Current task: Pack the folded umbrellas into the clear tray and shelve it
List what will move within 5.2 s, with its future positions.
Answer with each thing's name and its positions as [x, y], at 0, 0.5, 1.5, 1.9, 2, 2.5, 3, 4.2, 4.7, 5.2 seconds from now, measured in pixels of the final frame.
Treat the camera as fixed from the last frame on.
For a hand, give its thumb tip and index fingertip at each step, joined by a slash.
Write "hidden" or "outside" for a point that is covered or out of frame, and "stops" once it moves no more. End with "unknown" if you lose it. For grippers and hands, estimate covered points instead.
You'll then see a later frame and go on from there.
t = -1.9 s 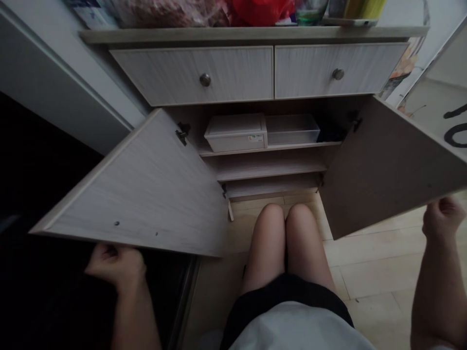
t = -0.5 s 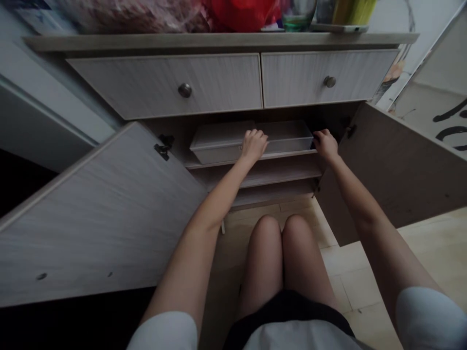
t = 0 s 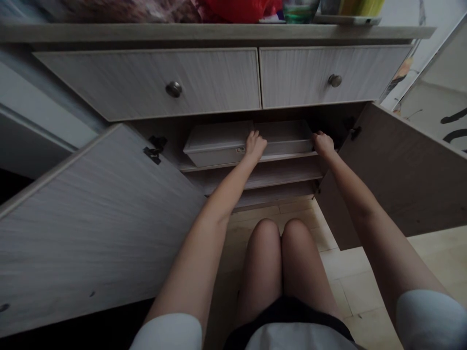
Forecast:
clear plastic tray: [286, 140] [300, 134] [277, 221] stops
left hand: [266, 140]/[267, 148] [270, 145]/[272, 147] [243, 252]/[248, 251] [238, 227]/[243, 217] [238, 227]/[243, 215] [238, 227]/[238, 217] stops
right hand: [315, 141]/[311, 141] [338, 143]/[335, 145] [319, 233]/[315, 235] [319, 235]/[315, 234] [319, 227]/[315, 218] [309, 141]/[313, 137] [309, 145]/[315, 137] [295, 209]/[286, 201] [291, 197]/[290, 187] unknown

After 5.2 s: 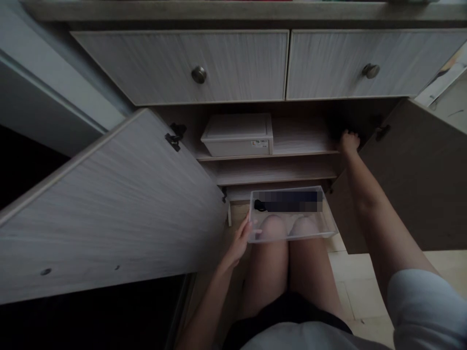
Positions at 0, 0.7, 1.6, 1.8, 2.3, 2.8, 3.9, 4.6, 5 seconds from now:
blue plaid folded umbrella: hidden [331, 134] [290, 225] [289, 222] [286, 221] [291, 224] stops
black plaid folded umbrella: hidden hidden [350, 134] [350, 134] [350, 134] [348, 129] [323, 159] [294, 227] [294, 228]

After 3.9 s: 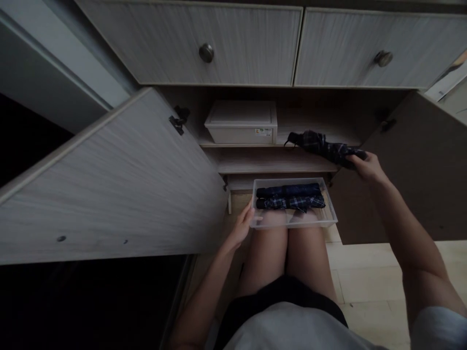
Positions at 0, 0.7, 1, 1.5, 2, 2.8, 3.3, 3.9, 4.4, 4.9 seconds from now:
clear plastic tray: [292, 203] [292, 203] [291, 204] [291, 204] [292, 204] [297, 203] [301, 204] [299, 203] [329, 199] [334, 189]
white plastic drawer case: [242, 122] [242, 122] [242, 122] [242, 122] [242, 122] [242, 122] [242, 124] [242, 125] [237, 151] [242, 178]
black plaid folded umbrella: [326, 149] [295, 212] [294, 214] [291, 216] [299, 218] stops
left hand: [254, 207]/[254, 197] [254, 207]/[256, 198] [254, 207]/[255, 197] [254, 207]/[255, 198] [254, 208]/[254, 198] [214, 136]/[208, 134] unknown
right hand: [343, 161]/[346, 161] [319, 210]/[310, 203] [321, 213]/[308, 205] [320, 216]/[308, 210] [326, 191]/[323, 186] [329, 200]/[319, 200] [333, 200]/[323, 203] [330, 199]/[323, 203] [366, 207]/[357, 206] [373, 196]/[367, 201]

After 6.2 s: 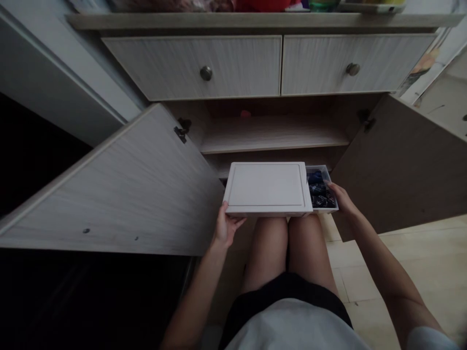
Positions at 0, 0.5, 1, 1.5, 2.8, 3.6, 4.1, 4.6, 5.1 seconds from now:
white plastic drawer case: [268, 189] [274, 188] [281, 188] [281, 163] [276, 134] [276, 127] [276, 121] stops
left hand: [227, 202]/[234, 198] [235, 203]/[241, 200] [241, 202]/[247, 199] [249, 175]/[250, 175] [266, 151]/[257, 137] [270, 145]/[264, 128] [271, 136]/[266, 119] [271, 129]/[265, 115] [271, 127]/[265, 114]
right hand: [326, 183]/[321, 185] [321, 181]/[317, 183] [323, 182]/[313, 184] [312, 162]/[310, 158] [297, 145]/[296, 132] [288, 144]/[289, 129] [287, 134]/[287, 120] [285, 128]/[285, 116] [285, 126]/[285, 115]

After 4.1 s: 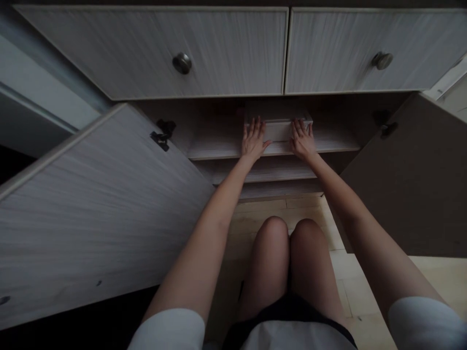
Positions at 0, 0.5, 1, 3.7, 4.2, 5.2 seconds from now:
left-hinged wooden cabinet door: [97, 219] [97, 219] [97, 219] [176, 194] [215, 172] [221, 155]
right-hinged wooden cabinet door: [413, 177] [413, 177] [413, 177] hidden [352, 162] [336, 150]
left hand: [272, 140]/[266, 121] [272, 133]/[265, 115] [271, 130]/[264, 114] [167, 259]/[160, 251] [248, 201]/[248, 195] [276, 146]/[276, 149]
right hand: [290, 138]/[290, 122] [288, 131]/[288, 116] [287, 128]/[288, 115] unknown

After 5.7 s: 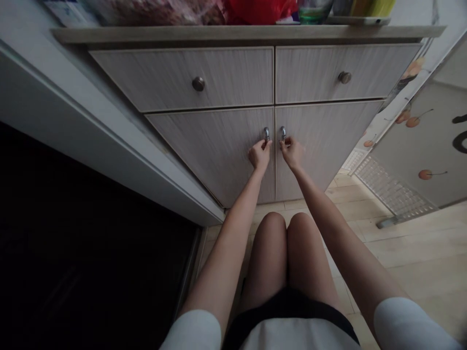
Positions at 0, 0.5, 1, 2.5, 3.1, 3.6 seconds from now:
left-hinged wooden cabinet door: [223, 153] [223, 155] [223, 155] [223, 155] [223, 161] [217, 176]
right-hinged wooden cabinet door: [321, 146] [320, 148] [320, 148] [320, 148] [321, 153] [337, 159]
left hand: [270, 141]/[270, 143] [270, 141]/[271, 145] [268, 151]/[262, 144] [269, 145]/[267, 141] [269, 152]/[270, 155] [236, 200]/[238, 199]
right hand: [280, 140]/[282, 143] [280, 140]/[282, 142] [284, 144]/[292, 137] [284, 137]/[286, 136] [284, 147]/[284, 149] [324, 184]/[324, 182]

